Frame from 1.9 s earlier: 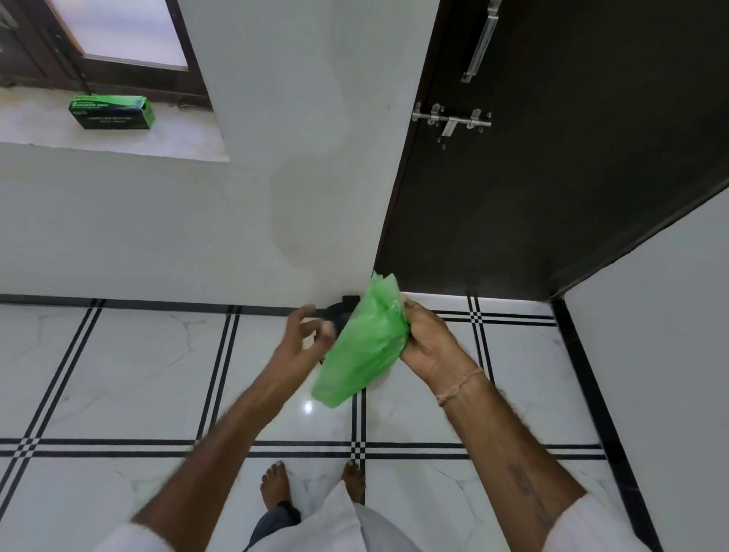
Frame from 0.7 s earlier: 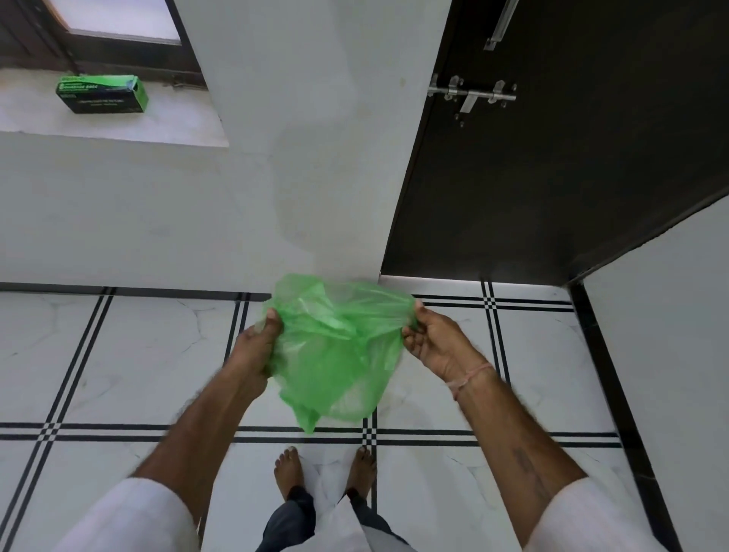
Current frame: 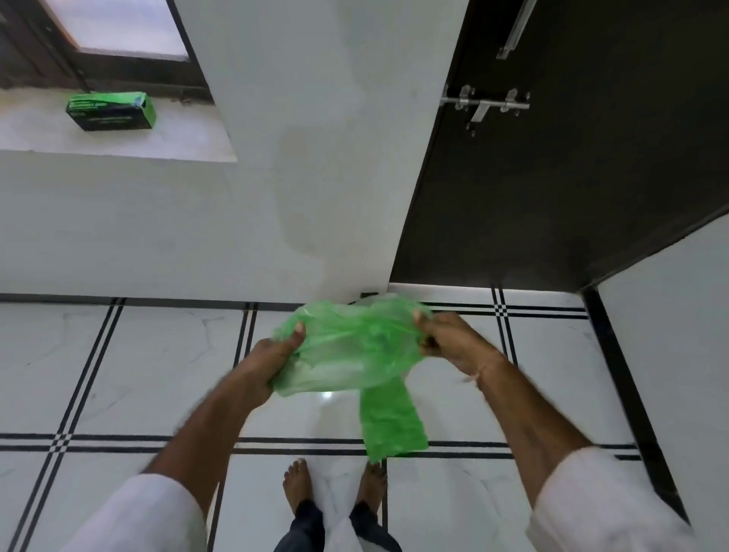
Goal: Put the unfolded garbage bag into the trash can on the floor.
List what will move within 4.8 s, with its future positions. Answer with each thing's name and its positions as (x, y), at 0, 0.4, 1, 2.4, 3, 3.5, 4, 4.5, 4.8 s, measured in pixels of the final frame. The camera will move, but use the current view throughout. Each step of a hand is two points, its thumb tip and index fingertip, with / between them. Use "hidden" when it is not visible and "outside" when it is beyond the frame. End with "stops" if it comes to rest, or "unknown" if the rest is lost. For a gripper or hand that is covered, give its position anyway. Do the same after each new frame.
green plastic garbage bag: (359, 353) (357, 340) (356, 336) (367, 317) (365, 327) (368, 330) (371, 324) (369, 339) (370, 343)
left hand: (305, 321)/(307, 342) (308, 303)/(326, 324) (307, 297)/(315, 321) (323, 299)/(348, 311) (325, 313)/(340, 321) (328, 317)/(341, 319) (328, 308)/(336, 313) (331, 334)/(336, 342) (331, 348)/(333, 347)
right hand: (413, 306)/(408, 325) (412, 310)/(402, 315) (419, 284)/(417, 283) (416, 301)/(404, 298) (416, 309)/(405, 314) (430, 316)/(414, 321) (429, 315)/(415, 318) (414, 345)/(414, 345) (416, 350)/(422, 343)

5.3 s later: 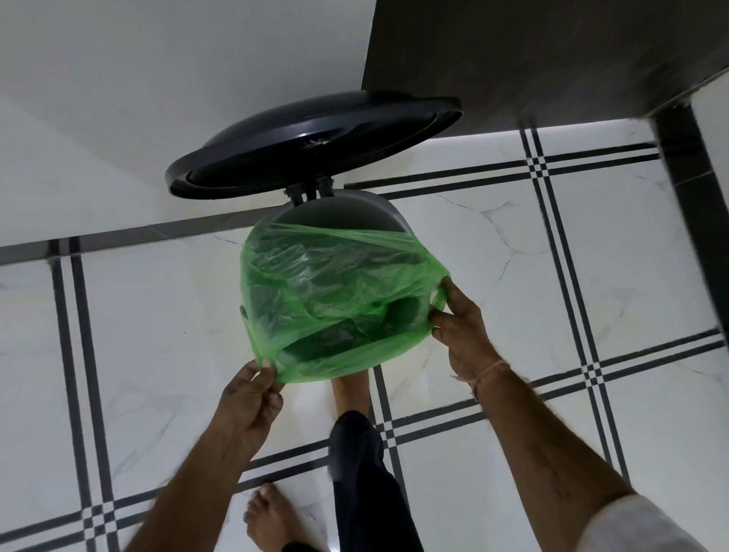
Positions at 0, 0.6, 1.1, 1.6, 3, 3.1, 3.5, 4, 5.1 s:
green plastic garbage bag: (339, 300) (340, 315) (337, 300) (334, 286) (330, 286) (331, 284) (339, 288) (337, 286) (333, 312)
left hand: (274, 365)/(275, 364) (273, 382)/(275, 363) (265, 276)/(228, 260) (225, 229)/(246, 242) (239, 301)/(254, 315) (235, 308)/(252, 316) (253, 334)/(261, 325) (259, 342)/(260, 343) (243, 306)/(264, 332)
right hand: (427, 315)/(433, 277) (435, 298)/(433, 299) (432, 244)/(417, 246) (411, 215)/(406, 232) (432, 285)/(413, 303) (434, 286)/(415, 296) (440, 282)/(418, 287) (429, 300)/(424, 300) (290, 280)/(291, 274)

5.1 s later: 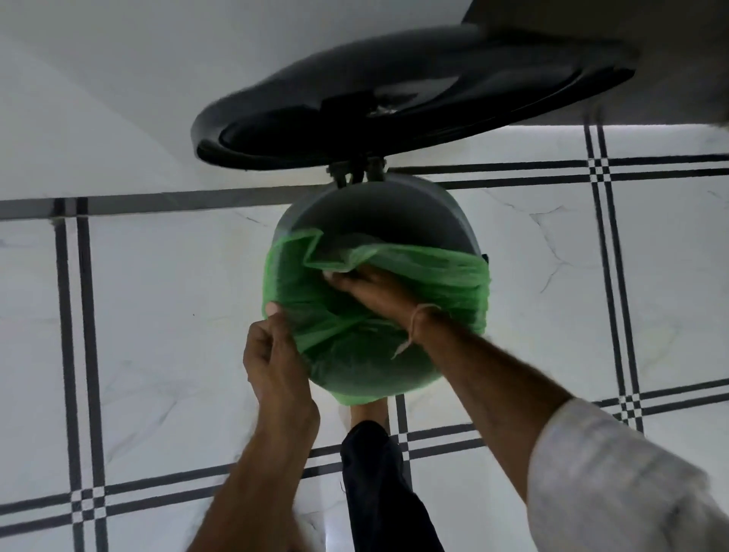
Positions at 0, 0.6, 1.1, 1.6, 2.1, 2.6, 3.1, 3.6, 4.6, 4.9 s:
green plastic garbage bag: (370, 319) (371, 308) (371, 302) (369, 298) (360, 266) (368, 284) stops
left hand: (269, 304)/(290, 336) (273, 297)/(271, 323) (268, 275)/(264, 287) (272, 229)/(265, 257) (259, 191)/(262, 218) (257, 286)/(264, 289) (275, 354)/(287, 353) (298, 362)/(312, 347) (291, 354)/(305, 330) (284, 361)/(296, 346)
right hand: (322, 275)/(321, 266) (367, 252)/(367, 264) (363, 287)/(358, 283) (421, 240)/(406, 217) (486, 172)/(460, 158) (493, 261)/(487, 252) (506, 295)/(509, 291) (496, 318)/(479, 303) (493, 303)/(478, 294) (485, 305)/(484, 299)

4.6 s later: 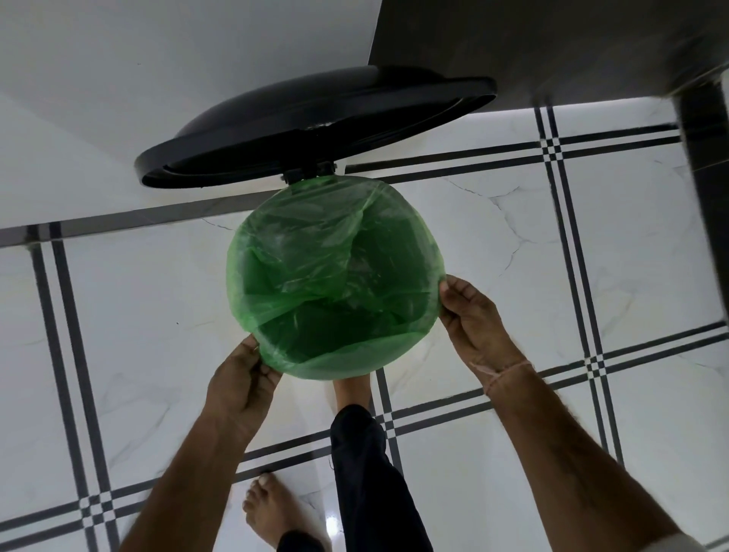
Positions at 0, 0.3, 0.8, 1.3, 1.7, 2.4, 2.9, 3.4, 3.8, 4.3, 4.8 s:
left hand: (265, 351)/(276, 328) (260, 358)/(269, 343) (259, 345)/(265, 338) (254, 341)/(254, 334) (256, 328)/(254, 325) (247, 322)/(245, 321) (258, 320)/(276, 307) (207, 262)/(234, 274) (224, 236)/(257, 262) (220, 211)/(252, 236) (241, 200)/(257, 227)
right hand: (441, 287)/(431, 280) (440, 288)/(440, 283) (437, 305)/(427, 291) (439, 283)/(428, 271) (436, 270)/(436, 266) (436, 250)/(439, 258) (431, 244)/(424, 260) (430, 199)/(416, 215) (413, 179)/(396, 212) (423, 172)/(423, 189) (331, 191)/(302, 210)

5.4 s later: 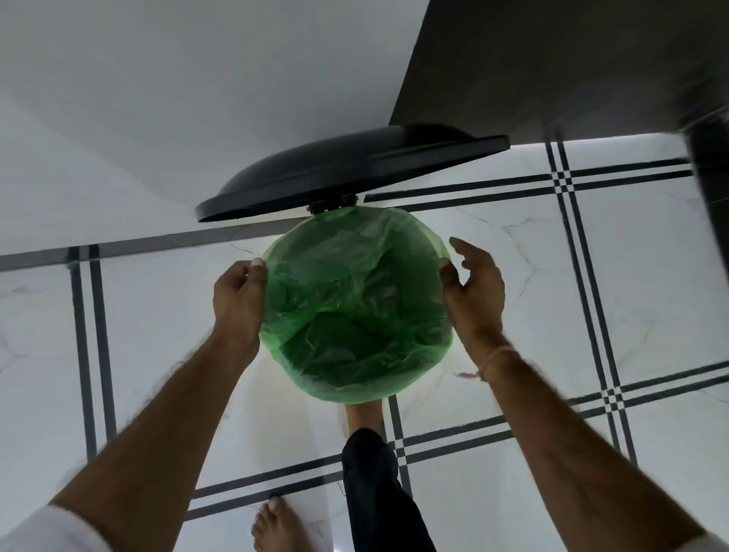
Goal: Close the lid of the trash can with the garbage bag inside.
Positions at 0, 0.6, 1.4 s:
green plastic garbage bag: (357, 305) (360, 322) (360, 322)
black round trash can lid: (353, 170) (357, 167) (358, 310)
left hand: (259, 258)/(272, 278) (169, 160)/(228, 185) (348, 372)/(277, 319)
right hand: (449, 264)/(449, 249) (524, 75)/(483, 99) (410, 337)/(439, 287)

